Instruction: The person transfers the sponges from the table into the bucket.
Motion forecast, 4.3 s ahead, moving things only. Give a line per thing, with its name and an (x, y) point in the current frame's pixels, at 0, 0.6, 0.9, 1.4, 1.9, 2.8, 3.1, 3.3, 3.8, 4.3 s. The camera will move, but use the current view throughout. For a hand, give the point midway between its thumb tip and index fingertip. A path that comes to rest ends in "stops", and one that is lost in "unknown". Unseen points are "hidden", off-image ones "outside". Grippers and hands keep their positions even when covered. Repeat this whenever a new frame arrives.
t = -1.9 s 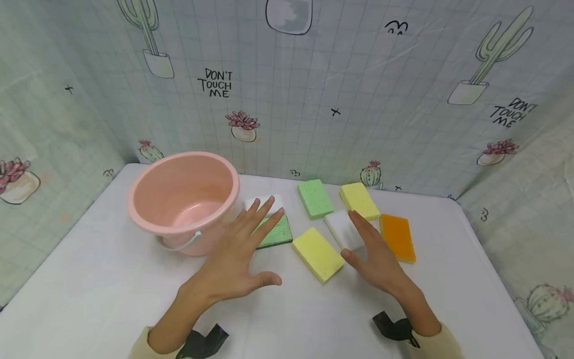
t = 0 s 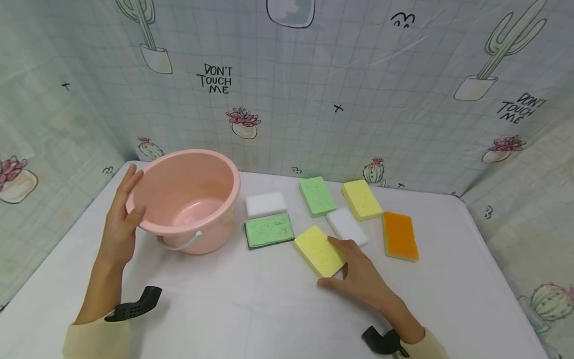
yellow sponge: (320, 251) (319, 250) (320, 250) (326, 236) (313, 214) (249, 185) (225, 186) (206, 188) (191, 191) (185, 202)
left hand: (142, 187) (149, 197) stops
right hand: (322, 260) (327, 259) (329, 258) (336, 246) (324, 223) (263, 192) (240, 192) (221, 194) (201, 197) (191, 201)

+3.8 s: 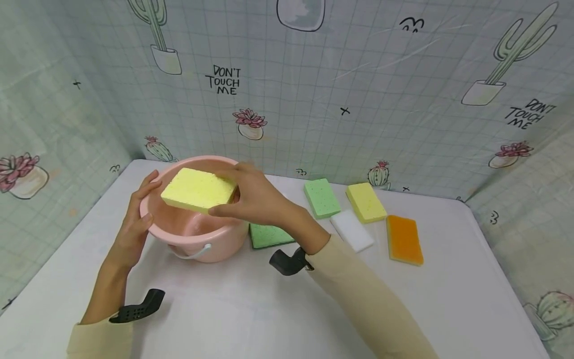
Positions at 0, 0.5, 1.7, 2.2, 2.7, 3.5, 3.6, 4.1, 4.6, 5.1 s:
yellow sponge: (198, 190) (192, 201) (188, 208) (211, 223) stops
right hand: (208, 197) (198, 200) (196, 200) (206, 188) (224, 177) (267, 195) (268, 199) (282, 221) (284, 231) (285, 234)

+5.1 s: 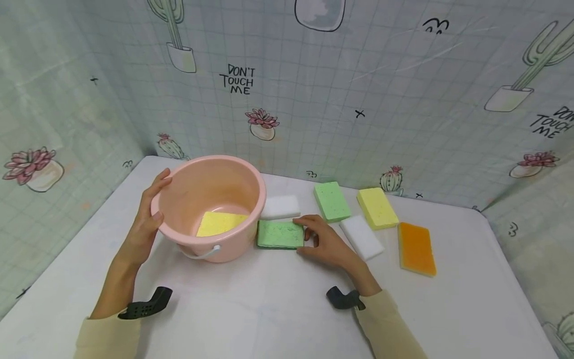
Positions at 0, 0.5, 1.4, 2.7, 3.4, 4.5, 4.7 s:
green sponge with dark scouring pad: (281, 234) (280, 233) (283, 230) (292, 206) (275, 200) (228, 194) (221, 196)
right hand: (294, 236) (293, 236) (297, 234) (313, 209) (294, 202) (248, 195) (241, 197)

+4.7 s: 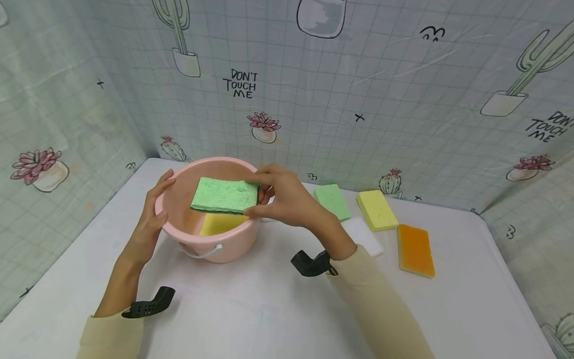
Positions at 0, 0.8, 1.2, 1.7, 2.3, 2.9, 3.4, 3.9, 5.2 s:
green sponge with dark scouring pad: (225, 195) (213, 201) (206, 205) (202, 206) (220, 222) stops
right hand: (243, 197) (227, 203) (223, 209) (218, 209) (223, 196) (242, 190) (270, 193) (290, 200) (339, 204)

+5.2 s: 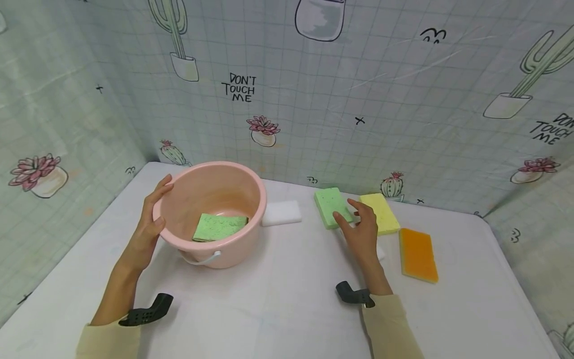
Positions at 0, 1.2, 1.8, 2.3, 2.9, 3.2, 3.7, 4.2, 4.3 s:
light green sponge: (333, 206) (333, 205) (331, 207) (334, 207) (336, 200) (336, 196) (332, 195) stops

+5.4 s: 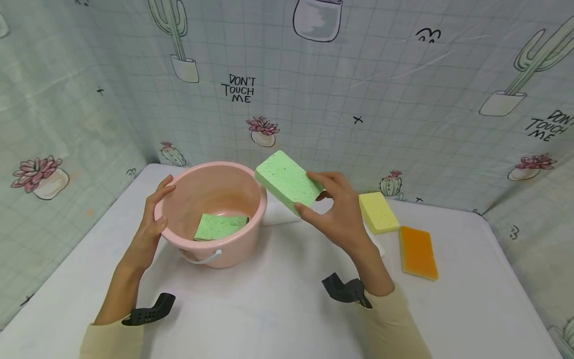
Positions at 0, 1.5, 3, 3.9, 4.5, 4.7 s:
light green sponge: (289, 182) (211, 201) (203, 218) (215, 226) stops
right hand: (301, 191) (224, 204) (208, 207) (217, 200) (237, 194) (250, 189)

